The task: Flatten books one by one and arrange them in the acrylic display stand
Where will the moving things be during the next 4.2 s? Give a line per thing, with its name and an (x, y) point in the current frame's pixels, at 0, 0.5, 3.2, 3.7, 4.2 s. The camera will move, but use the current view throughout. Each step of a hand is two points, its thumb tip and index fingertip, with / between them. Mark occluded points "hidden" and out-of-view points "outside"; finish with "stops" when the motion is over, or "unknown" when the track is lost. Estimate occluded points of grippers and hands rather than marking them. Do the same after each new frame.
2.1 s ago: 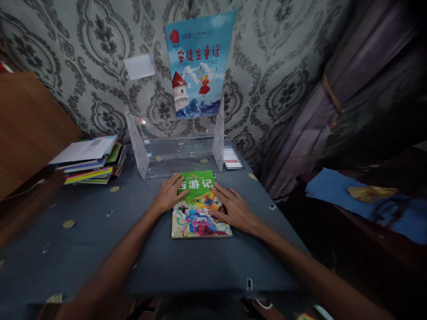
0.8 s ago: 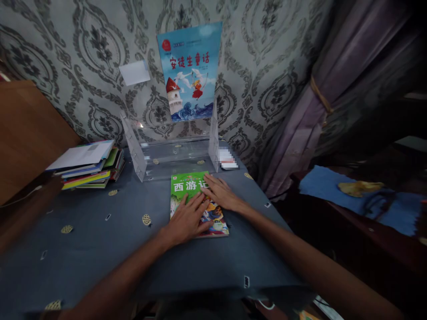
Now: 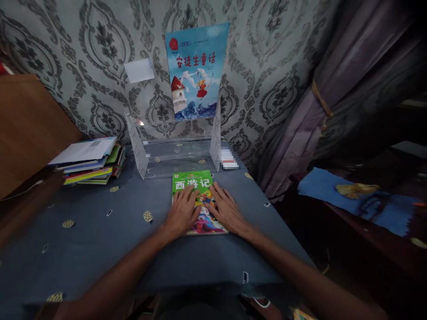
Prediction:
green Journey to the West book: (199, 200) (197, 201) (199, 181) (199, 178) (195, 173)
left hand: (199, 205)/(200, 192) (182, 190)/(177, 179) (170, 165)/(176, 168) (170, 164)/(178, 168) unknown
right hand: (205, 202)/(206, 186) (203, 205)/(207, 187) (224, 166)/(215, 161) (226, 167)/(218, 162) (223, 161)/(214, 168)

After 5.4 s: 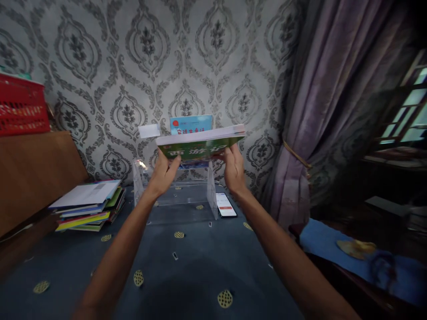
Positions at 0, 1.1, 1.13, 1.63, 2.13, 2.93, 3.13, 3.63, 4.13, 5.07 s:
green Journey to the West book: (199, 149) (199, 163) (199, 162) (196, 157) (193, 161) stops

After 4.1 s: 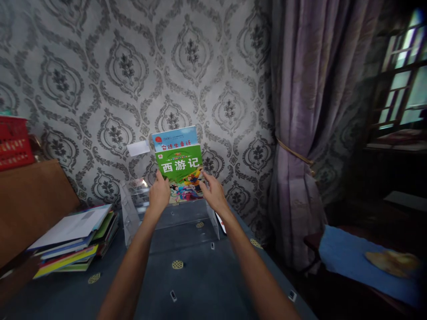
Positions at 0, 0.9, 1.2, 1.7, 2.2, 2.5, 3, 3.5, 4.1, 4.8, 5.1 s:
left hand: (166, 179)/(160, 172) (165, 180)/(161, 173) (164, 178)/(161, 174) (164, 178)/(161, 173) (164, 178)/(163, 172) (165, 178)/(162, 173) (165, 179)/(163, 173) (165, 179)/(161, 172) (160, 187)/(156, 178) (160, 190)/(157, 181) (161, 193)/(157, 183)

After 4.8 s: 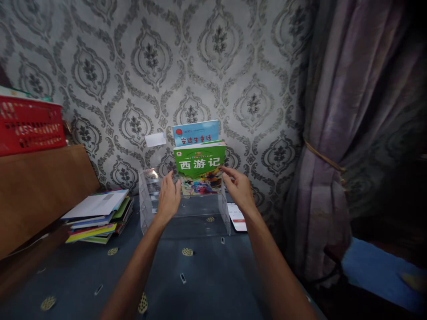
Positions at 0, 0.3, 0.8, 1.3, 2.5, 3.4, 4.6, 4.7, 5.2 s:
thin white booklet with grey stripe: (98, 203) (98, 203) (98, 203) (97, 203) (98, 225) (122, 278) (177, 286) (177, 284) (185, 273)
left hand: (178, 181)/(174, 172) (178, 183)/(175, 174) (141, 207)/(141, 200) (109, 213)/(107, 202) (105, 246)/(116, 229) (134, 307)/(147, 284) (178, 288)/(180, 270) (177, 287)/(180, 268) (187, 274)/(189, 258)
right hand: (223, 174)/(218, 166) (224, 173)/(219, 166) (223, 170)/(218, 165) (180, 235)/(171, 231) (188, 274)/(177, 273) (187, 274)/(177, 272) (183, 291)/(173, 275) (183, 296)/(174, 272) (192, 281)/(183, 259)

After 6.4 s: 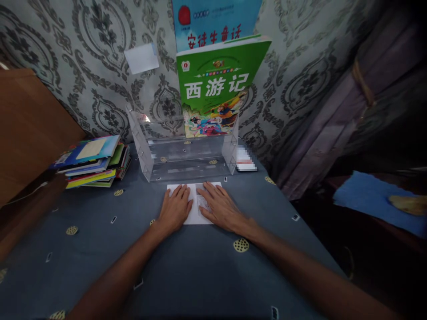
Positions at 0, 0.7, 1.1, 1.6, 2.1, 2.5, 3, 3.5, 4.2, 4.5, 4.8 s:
thin white booklet with grey stripe: (195, 203) (195, 203) (198, 203) (184, 217) (190, 225) stops
left hand: (190, 199)/(190, 189) (178, 193)/(178, 190) (177, 194)/(180, 188) (180, 196)/(185, 188) (200, 210)/(206, 200) (191, 204)/(195, 198) (175, 194)/(176, 198) (175, 195)/(175, 199) stops
right hand: (201, 206)/(197, 191) (203, 203)/(201, 189) (213, 195)/(209, 188) (205, 209)/(209, 213) (204, 205)/(195, 195) (203, 207)/(196, 193) (203, 207)/(196, 198) (179, 237)/(166, 229) (179, 294)/(161, 281) (193, 300)/(175, 273) (202, 239)/(191, 217)

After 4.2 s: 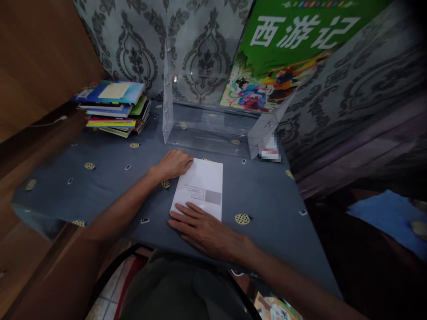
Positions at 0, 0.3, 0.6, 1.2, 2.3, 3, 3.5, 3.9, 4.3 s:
thin white booklet with grey stripe: (199, 191) (199, 191) (199, 191) (199, 191) (203, 225) (217, 174) (224, 149) (226, 144) (238, 133)
left hand: (191, 161)/(188, 166) (192, 162)/(189, 165) (193, 163)/(189, 165) (194, 172)/(195, 167) (174, 231)/(192, 225) (202, 169)/(199, 171) (206, 153)/(205, 145) (207, 151)/(207, 143) (219, 139)/(221, 127)
right hand: (181, 237)/(167, 224) (192, 243)/(180, 222) (209, 203)/(202, 184) (217, 186)/(213, 171) (226, 216)/(219, 196) (247, 201)/(233, 201) (250, 168)/(241, 171) (249, 160)/(247, 167) (254, 146)/(254, 152)

